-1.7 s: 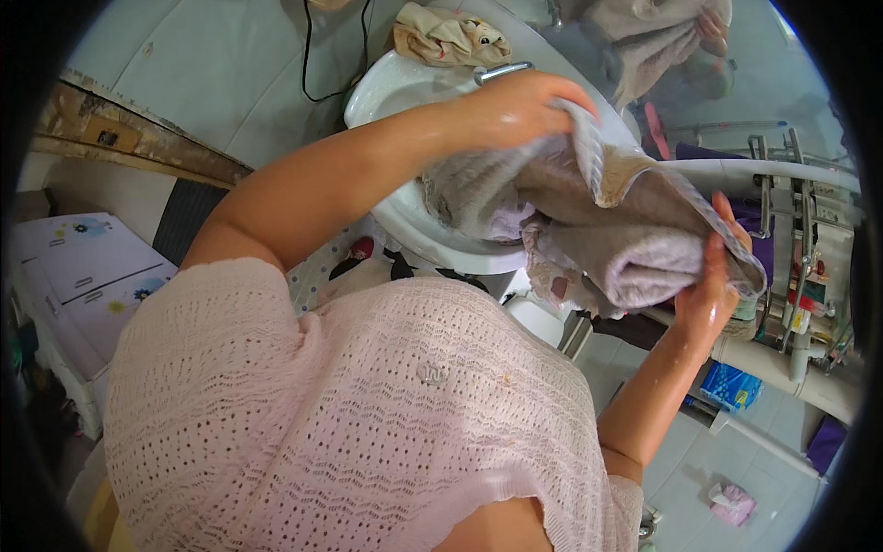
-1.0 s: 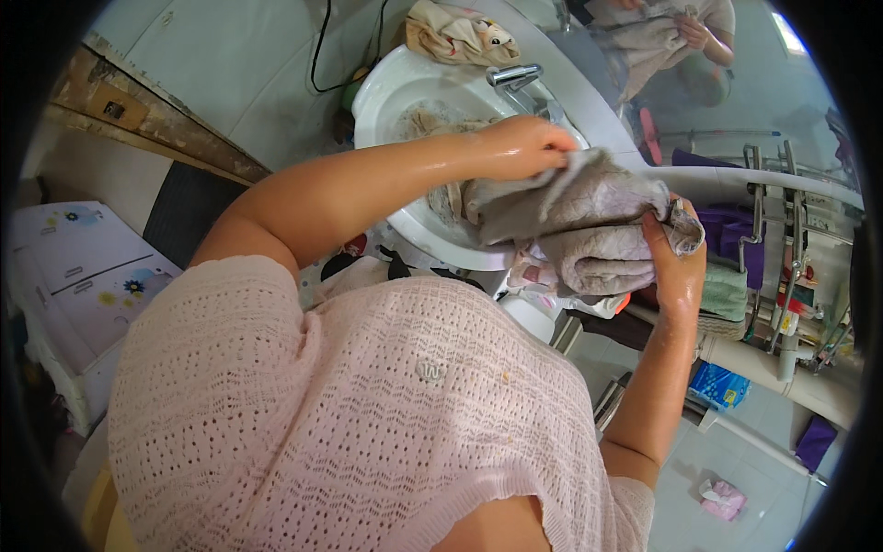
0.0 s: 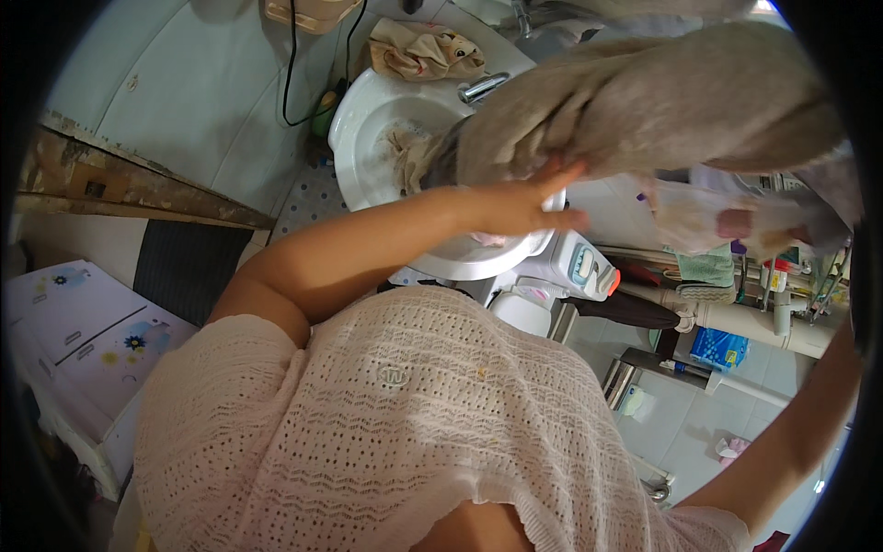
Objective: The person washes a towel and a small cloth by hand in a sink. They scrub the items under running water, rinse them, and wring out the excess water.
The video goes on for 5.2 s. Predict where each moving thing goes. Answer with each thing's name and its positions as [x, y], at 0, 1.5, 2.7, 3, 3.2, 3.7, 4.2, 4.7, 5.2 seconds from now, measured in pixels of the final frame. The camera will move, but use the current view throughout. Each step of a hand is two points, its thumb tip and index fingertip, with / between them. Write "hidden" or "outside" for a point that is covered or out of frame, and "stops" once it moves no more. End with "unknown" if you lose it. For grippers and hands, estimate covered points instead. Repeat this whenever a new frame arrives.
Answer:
large beige towel: [642, 117] [501, 150] [478, 169] [505, 169] [530, 165] [530, 167] [480, 186] [496, 223] [466, 214]
left hand: [579, 233]/[568, 164] [522, 104]/[564, 123] [521, 178]/[554, 196] [519, 138]/[550, 154] [554, 133]/[567, 139] [598, 231]/[594, 205] [525, 202]/[531, 197] [538, 263]/[543, 241] [531, 267]/[517, 266]
right hand: [842, 195]/[837, 189] [560, 193]/[536, 189] [507, 250]/[497, 238] [576, 247]/[597, 233] [649, 231]/[650, 227] [545, 173]/[539, 180] [529, 280]/[522, 278] [544, 223]/[505, 215] [489, 198]/[490, 188]

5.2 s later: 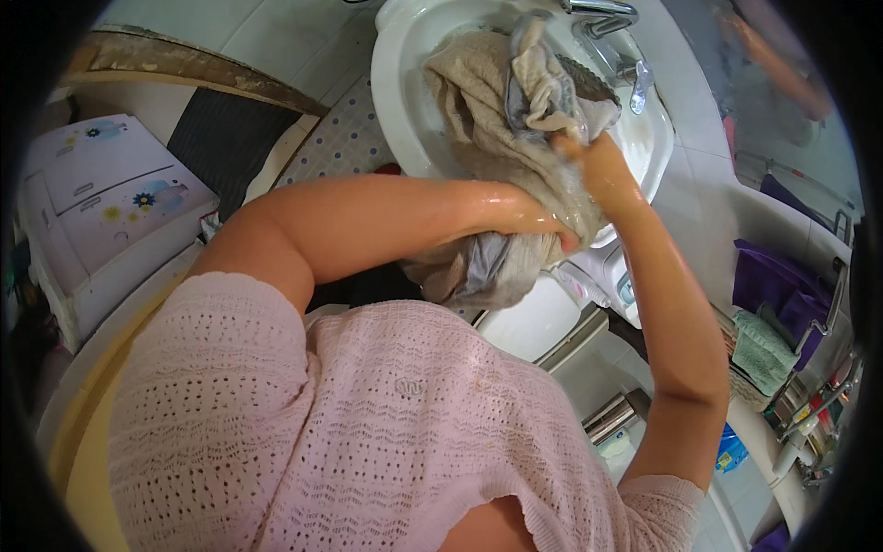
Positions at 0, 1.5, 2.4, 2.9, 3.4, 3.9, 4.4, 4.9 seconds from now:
large beige towel: [517, 152] [577, 176] [544, 137] [562, 165] [601, 180] [548, 139] [546, 142] [594, 182]
left hand: [576, 254]/[561, 244] [597, 285]/[607, 269] [531, 155]/[558, 177] [618, 196]/[627, 204] [631, 286]/[639, 273] [609, 215]/[609, 201] [554, 120]/[586, 148] [676, 255]/[684, 245]
right hand: [553, 142]/[562, 133] [630, 179]/[594, 143] [587, 133]/[590, 122] [614, 206]/[624, 197] [657, 203]/[622, 167] [553, 115]/[553, 92] [583, 134]/[580, 141] [652, 125]/[632, 124]

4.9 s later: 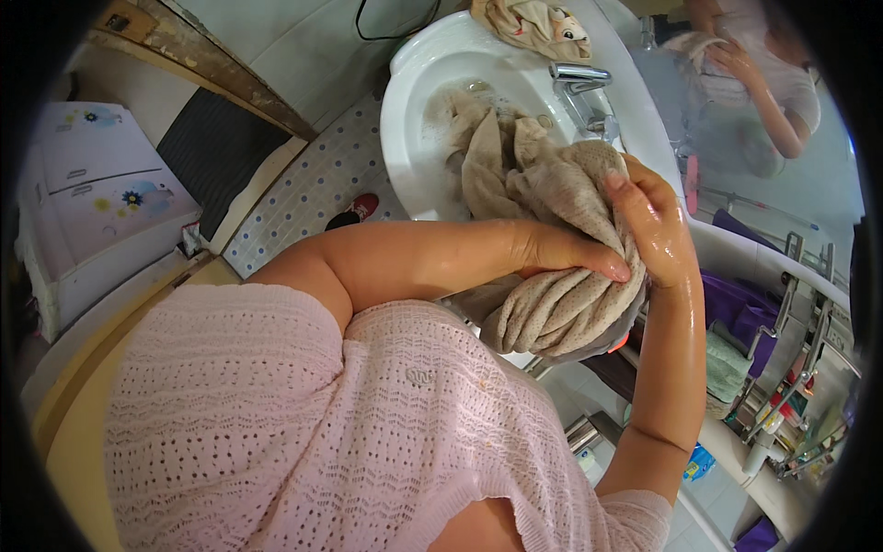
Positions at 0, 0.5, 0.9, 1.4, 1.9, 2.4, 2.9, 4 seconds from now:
large beige towel: [563, 221] [571, 228] [578, 214] [516, 177] [528, 175] [586, 244] [582, 230] [558, 191]
left hand: [625, 274]/[634, 268] [604, 298]/[616, 301] [561, 268]/[567, 279] [557, 246]/[556, 241] [558, 167]/[574, 195] [649, 234]/[656, 253] [598, 280]/[603, 294] [574, 158]/[606, 199]
right hand: [610, 179]/[596, 176] [605, 261]/[571, 235] [645, 188]/[612, 168] [525, 169]/[530, 147] [552, 186]/[570, 183] [724, 258]/[676, 218] [661, 233]/[628, 200] [579, 209]/[599, 205]

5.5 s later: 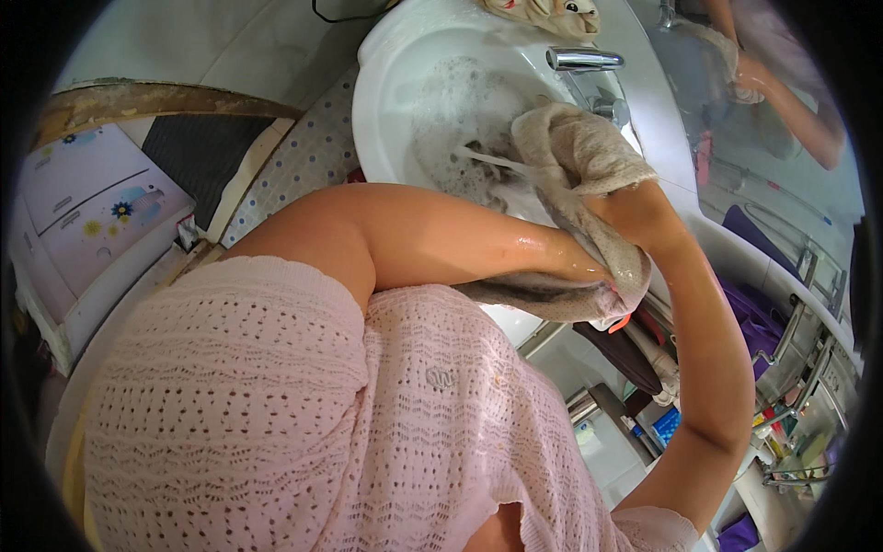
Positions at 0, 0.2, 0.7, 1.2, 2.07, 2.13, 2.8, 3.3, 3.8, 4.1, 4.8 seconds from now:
large beige towel: [579, 200] [571, 201] [553, 200] [606, 202] [607, 185] [603, 186] [579, 194] [602, 225] [640, 224] [624, 226] [590, 232]
left hand: [617, 292]/[618, 285] [605, 294]/[600, 286] [586, 178]/[607, 208] [632, 215]/[646, 230] [641, 234]/[645, 244] [642, 241]/[643, 253] [628, 198]/[617, 183] [627, 201]/[639, 213] [628, 229]/[637, 240] [632, 221]/[624, 223] [629, 252]/[602, 186]
right hand: [580, 193]/[585, 161] [593, 202]/[596, 183] [559, 249]/[587, 192] [636, 259]/[616, 236] [616, 174]/[627, 140] [608, 173]/[620, 138] [592, 225]/[611, 184] [661, 273]/[643, 252] [688, 193]/[668, 170] [649, 143]/[642, 129] [613, 161]/[627, 156]

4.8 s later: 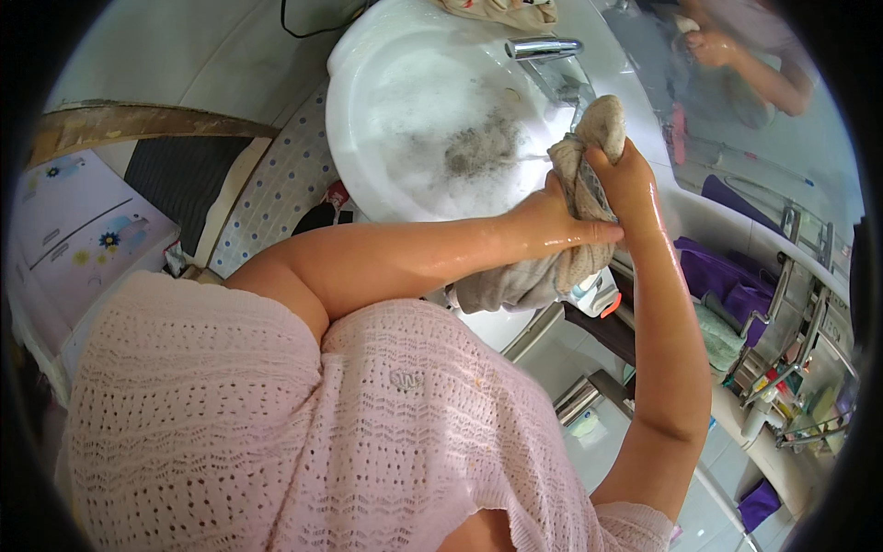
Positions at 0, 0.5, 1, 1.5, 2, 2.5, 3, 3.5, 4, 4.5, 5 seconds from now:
large beige towel: [573, 221] [564, 236] [536, 283] [502, 238] [615, 410] [593, 429] [575, 392] [511, 319] stops
left hand: [610, 232]/[579, 173] [582, 228]/[593, 246] [569, 254]/[572, 247] [554, 208]/[560, 228] [725, 422]/[708, 423] [716, 406]/[697, 445] [612, 417]/[608, 406] [459, 313]/[465, 296] [347, 130]/[363, 98] [368, 34]/[348, 30] [350, 40]/[331, 32]
right hand: [587, 147]/[602, 142] [638, 163]/[602, 119] [512, 170]/[530, 181] [515, 314]/[534, 299] [490, 322]/[525, 312] [600, 469]/[615, 471] [589, 445]/[599, 447] [481, 371]/[488, 365] [443, 366]/[446, 360] [516, 178]/[524, 172] [464, 150]/[467, 144]

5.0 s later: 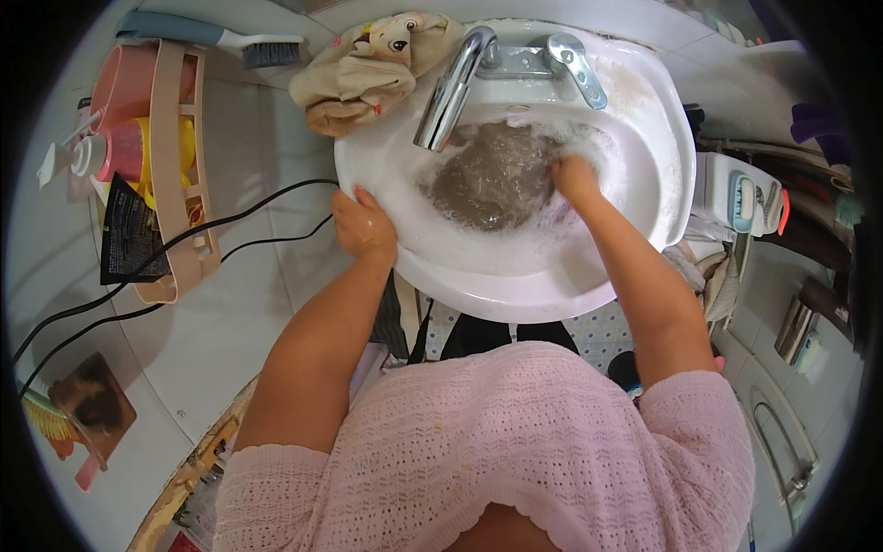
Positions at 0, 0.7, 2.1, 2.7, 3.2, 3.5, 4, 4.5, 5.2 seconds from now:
small cream cloth with cartoon print: [370, 72] [370, 72] [370, 72] [370, 72] [370, 72] [370, 72] [370, 72] [417, 205] [559, 288]
metal sink drain stopper: hidden hidden hidden hidden [551, 154] [640, 81] stops
left hand: [362, 191]/[346, 196] [360, 189]/[342, 193] [358, 193]/[344, 198] [360, 188]/[340, 188] [364, 189]/[344, 189] [364, 188]/[343, 187] [365, 189]/[346, 190] [413, 229]/[386, 204] [560, 268]/[575, 245]
right hand: [542, 174]/[542, 161] [536, 193]/[529, 189] [571, 178]/[564, 143] [524, 167]/[521, 164] [547, 170]/[552, 157] [652, 90]/[655, 90] [381, 112]/[374, 78] [452, 242]/[466, 228] [600, 283]/[610, 246]

